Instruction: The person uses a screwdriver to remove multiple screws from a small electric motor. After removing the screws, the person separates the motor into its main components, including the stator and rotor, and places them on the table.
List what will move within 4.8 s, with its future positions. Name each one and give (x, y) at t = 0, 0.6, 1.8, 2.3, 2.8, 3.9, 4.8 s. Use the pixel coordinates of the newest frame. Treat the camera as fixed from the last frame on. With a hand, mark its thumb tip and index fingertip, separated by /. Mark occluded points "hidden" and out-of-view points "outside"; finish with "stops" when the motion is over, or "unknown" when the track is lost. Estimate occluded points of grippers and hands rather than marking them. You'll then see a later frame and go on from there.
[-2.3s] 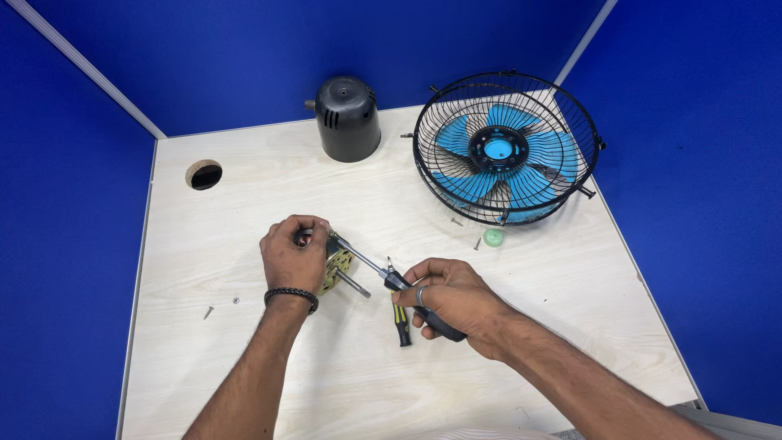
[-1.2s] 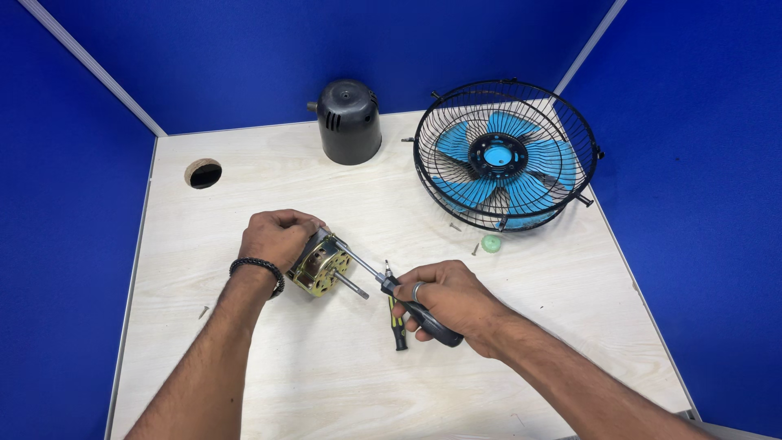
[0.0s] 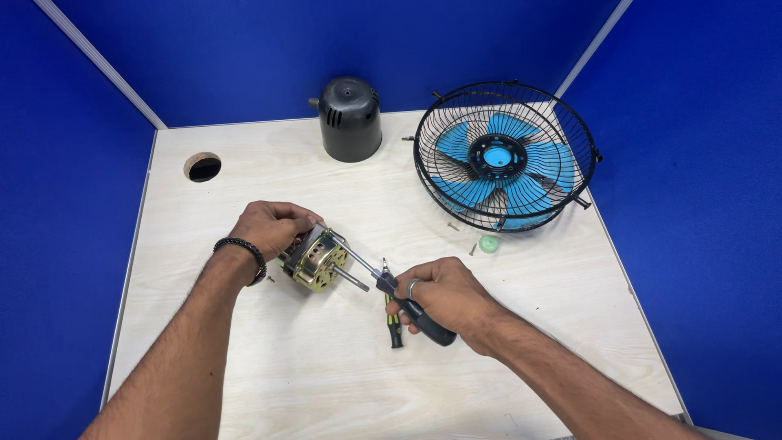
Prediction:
black-handled screwdriver: (389, 284) (388, 286) (394, 289) (398, 288) (414, 291) (432, 294) (441, 295)
left hand: (311, 224)/(318, 225) (310, 224)/(318, 227) (319, 222)/(321, 229) (319, 216)/(317, 227) (322, 212)/(317, 217) (348, 227)/(344, 229) (374, 263)/(372, 255)
right hand: (401, 293)/(391, 298) (401, 296)/(388, 305) (402, 293)/(394, 304) (398, 308)/(401, 286) (415, 314)/(419, 290) (434, 315)/(434, 297) (441, 311)/(442, 298)

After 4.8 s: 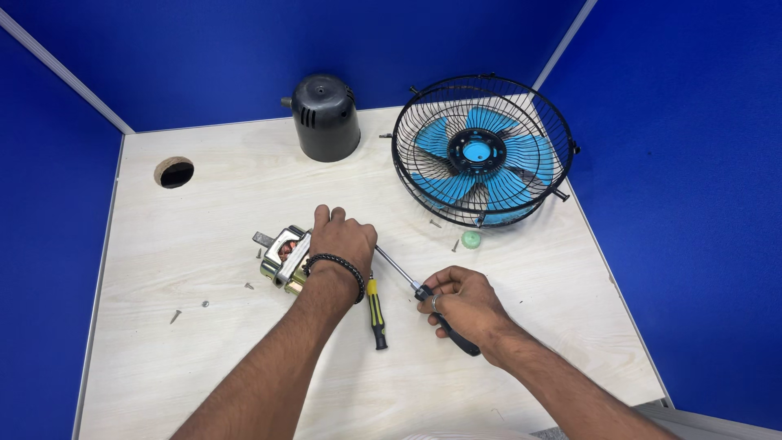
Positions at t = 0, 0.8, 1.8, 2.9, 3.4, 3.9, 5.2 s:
small metal electric motor: (290, 258) (290, 258) (290, 258) (290, 258) (290, 258) (290, 258) (332, 231)
black-handled screwdriver: (424, 293) (403, 288) (268, 293) (291, 284) (302, 306) (307, 325) (384, 299)
left hand: (356, 264)/(354, 257) (313, 257)/(304, 244) (239, 292)/(236, 284) (284, 280)/(277, 250) (255, 278)/(256, 270) (244, 289)/(240, 272) (333, 267)/(307, 231)
right hand: (425, 310)/(426, 297) (404, 305)/(403, 290) (265, 313)/(281, 280) (297, 320)/(308, 283) (309, 332)/(320, 291) (319, 351)/(329, 306) (386, 313)/(385, 296)

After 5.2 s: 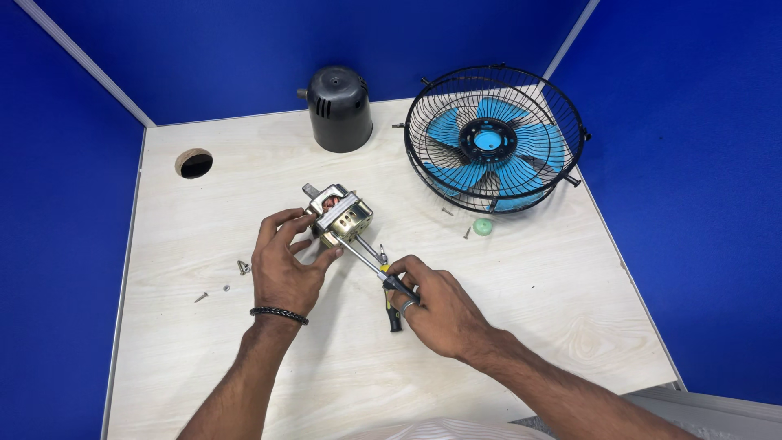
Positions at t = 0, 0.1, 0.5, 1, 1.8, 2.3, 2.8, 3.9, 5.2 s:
left hand: (341, 253)/(315, 218) (339, 252)/(315, 220) (323, 242)/(315, 226) (320, 237)/(310, 227) (322, 238)/(313, 228) (321, 227)/(311, 227) (323, 234)/(314, 227) (333, 230)/(315, 231) (327, 225)/(304, 227)
right hand: (394, 296)/(393, 280) (393, 295)/(391, 279) (392, 300)/(389, 283) (391, 299)/(386, 285) (393, 295)/(391, 288) (396, 288)/(384, 306) (408, 282)/(385, 305) (385, 299)/(385, 308) (389, 297)/(389, 293)

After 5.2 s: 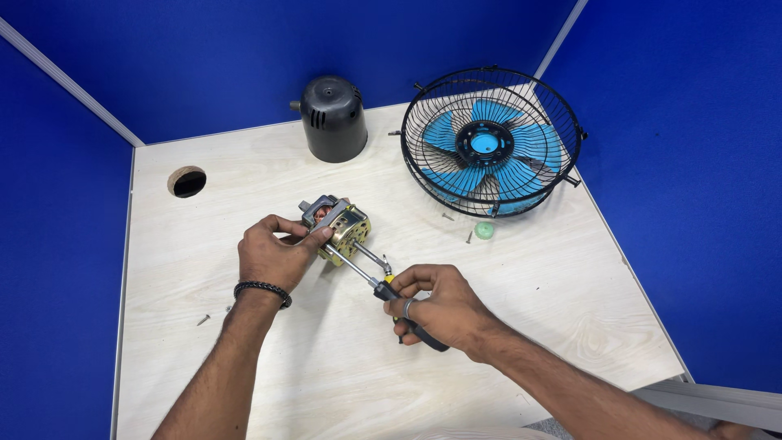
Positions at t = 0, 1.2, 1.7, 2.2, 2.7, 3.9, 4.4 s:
left hand: (326, 235)/(303, 238) (309, 234)/(306, 233) stops
right hand: (392, 307)/(392, 303) (390, 313)/(392, 301) (391, 290)/(388, 308) (384, 297)/(384, 306) (385, 305)/(392, 281) (395, 308)/(391, 295) (392, 318)/(394, 293)

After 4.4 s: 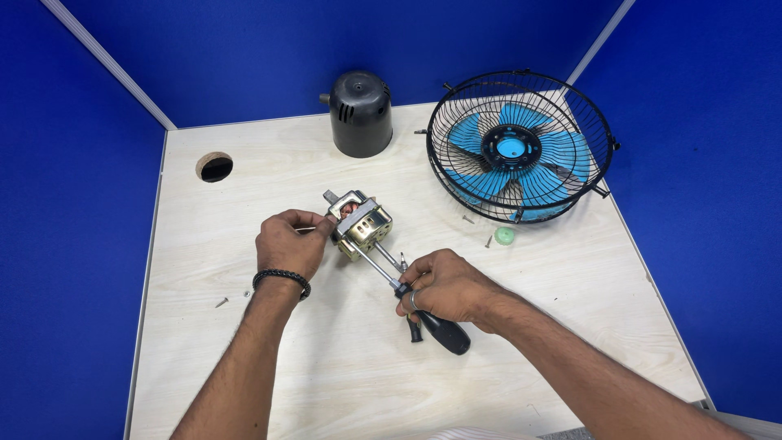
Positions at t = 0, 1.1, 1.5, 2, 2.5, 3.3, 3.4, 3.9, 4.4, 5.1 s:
black-handled screwdriver: (404, 292) (405, 294) (407, 292) (396, 286) (403, 285) (399, 289) (399, 290) (402, 291) (409, 295) (414, 316)
left hand: (329, 224)/(324, 229) (331, 226)/(328, 231) (330, 227)/(328, 232) (334, 230)/(321, 224) (337, 228)/(328, 231) (325, 225)/(324, 229) (324, 223)/(324, 227) (328, 220)/(325, 230) (324, 227)/(323, 233) (331, 259)/(345, 263)
right hand: (405, 313)/(408, 289) (406, 316)/(409, 295) (399, 311)/(406, 289) (405, 296)/(399, 280) (395, 308)/(398, 292) (403, 309)/(398, 286) (401, 313)/(400, 286) (392, 311)/(394, 290) (401, 315)/(400, 293) (409, 342)/(404, 321)

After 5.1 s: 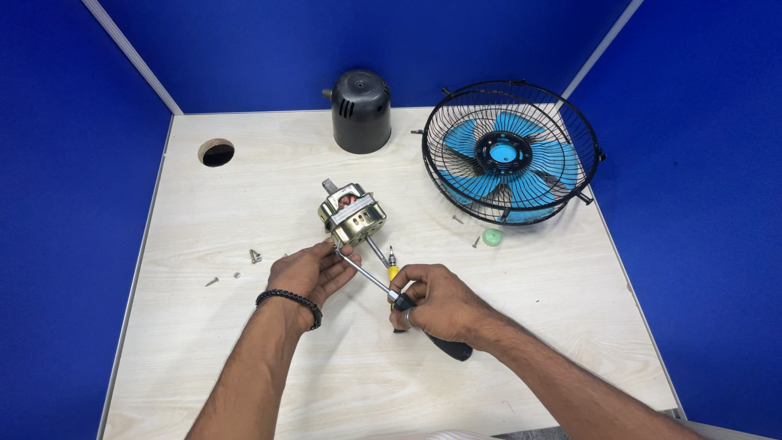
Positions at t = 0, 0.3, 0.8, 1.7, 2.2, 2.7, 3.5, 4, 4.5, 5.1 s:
small metal electric motor: (351, 214) (351, 214) (351, 214) (351, 214) (353, 211) (363, 206) (365, 207) stops
black-handled screwdriver: (403, 302) (387, 303) (368, 295) (406, 284) (421, 281) (426, 274) (417, 273) (404, 283) stops
metal motor bolt: (335, 247) (320, 257) (298, 256) (257, 255) stops
left hand: (327, 243)/(340, 248) (314, 248)/(318, 252) (266, 263)/(260, 262) (334, 244)/(314, 212) (368, 245)/(330, 199) (376, 240)/(349, 189) (382, 235)/(345, 183) (361, 242)/(346, 202) (355, 239)/(345, 209) (352, 233)/(344, 209)
right hand: (396, 326)/(393, 306) (378, 325)/(378, 307) (366, 315)/(366, 300) (399, 300)/(396, 285) (425, 295)/(407, 282) (426, 284)/(412, 278) (418, 286)/(402, 277) (403, 291)/(391, 288) (407, 294)/(398, 297) (407, 287)/(395, 290)

